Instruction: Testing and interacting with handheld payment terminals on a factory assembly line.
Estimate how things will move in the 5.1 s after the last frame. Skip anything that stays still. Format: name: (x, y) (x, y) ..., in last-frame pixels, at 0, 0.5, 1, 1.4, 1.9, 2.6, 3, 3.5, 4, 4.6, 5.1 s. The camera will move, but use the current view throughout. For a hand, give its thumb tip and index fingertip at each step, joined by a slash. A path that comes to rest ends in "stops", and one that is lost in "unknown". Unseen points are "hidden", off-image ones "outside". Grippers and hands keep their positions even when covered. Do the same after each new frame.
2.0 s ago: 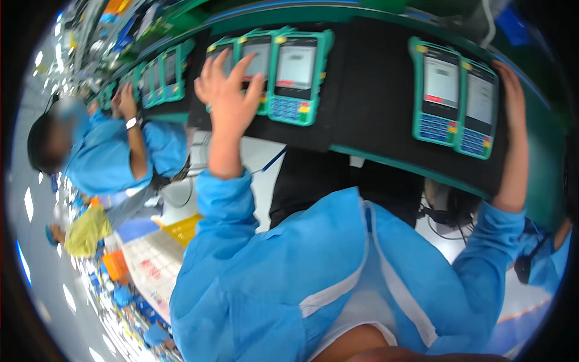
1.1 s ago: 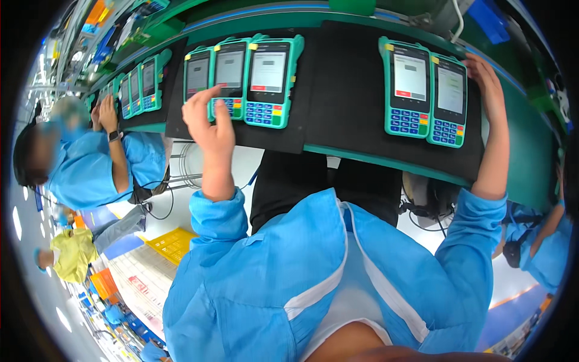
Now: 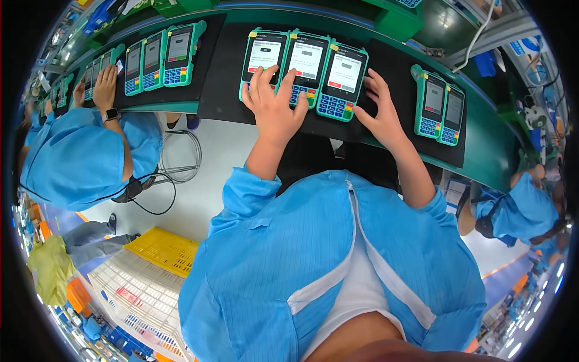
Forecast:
teal handheld payment terminal: (431, 105) (431, 105) (431, 105) (431, 105) (431, 105) (431, 105) (431, 105) (431, 105) (431, 105) (431, 105) (409, 92)
left hand: (300, 95)/(295, 73) (265, 73)/(245, 57) (269, 81)/(244, 64) (314, 101)/(315, 80) (307, 98)/(308, 79) (307, 98)/(304, 76) (304, 97)/(301, 76) (300, 96)/(295, 74) (295, 95)/(292, 75) (235, 88)/(220, 75) (198, 109)/(181, 106)
right hand: (355, 109)/(370, 71) (368, 79)/(373, 60) (360, 75)/(365, 54) (358, 79)/(363, 54) (348, 87)/(361, 57) (348, 87)/(362, 58) (350, 86)/(361, 57) (349, 92)/(351, 63) (403, 117)/(413, 94) (408, 140)/(439, 121) (392, 120)/(426, 91)

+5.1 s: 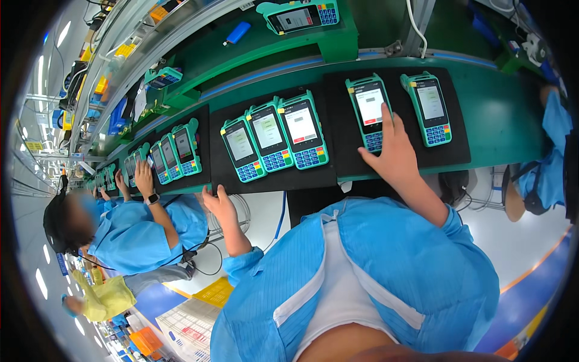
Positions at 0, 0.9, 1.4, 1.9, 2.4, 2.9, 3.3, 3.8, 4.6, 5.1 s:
teal handheld payment terminal: (372, 113) (377, 114) (377, 114) (377, 114) (377, 114) (377, 114) (377, 114) (371, 115) (344, 120) (348, 116)
left hand: (218, 186)/(206, 186) (220, 194)/(211, 189) (200, 165)/(200, 171) (210, 142)/(204, 147) (213, 146)/(205, 151) (222, 145)/(213, 148) (227, 146)/(217, 147) (231, 152)/(218, 149) (234, 140)/(236, 127) (237, 141)/(238, 129)
right hand: (368, 148)/(387, 103) (304, 17)/outside (400, 102)/(401, 79) (331, 144)/(318, 119) (320, 141)/(308, 116) (360, 141)/(364, 109) (372, 132)/(392, 98) (372, 115)/(383, 96) (343, 135)/(340, 109) (317, 139)/(311, 117)

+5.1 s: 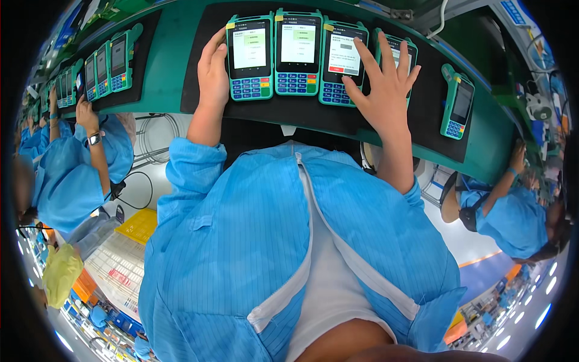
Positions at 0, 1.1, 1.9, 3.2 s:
left hand: (222, 46)/(228, 30) (219, 42)/(223, 26) (219, 42)/(222, 26) (137, 110)/(143, 99)
right hand: (347, 79)/(353, 50) (348, 80)/(357, 51) (361, 87)/(368, 75) (378, 132)/(373, 128)

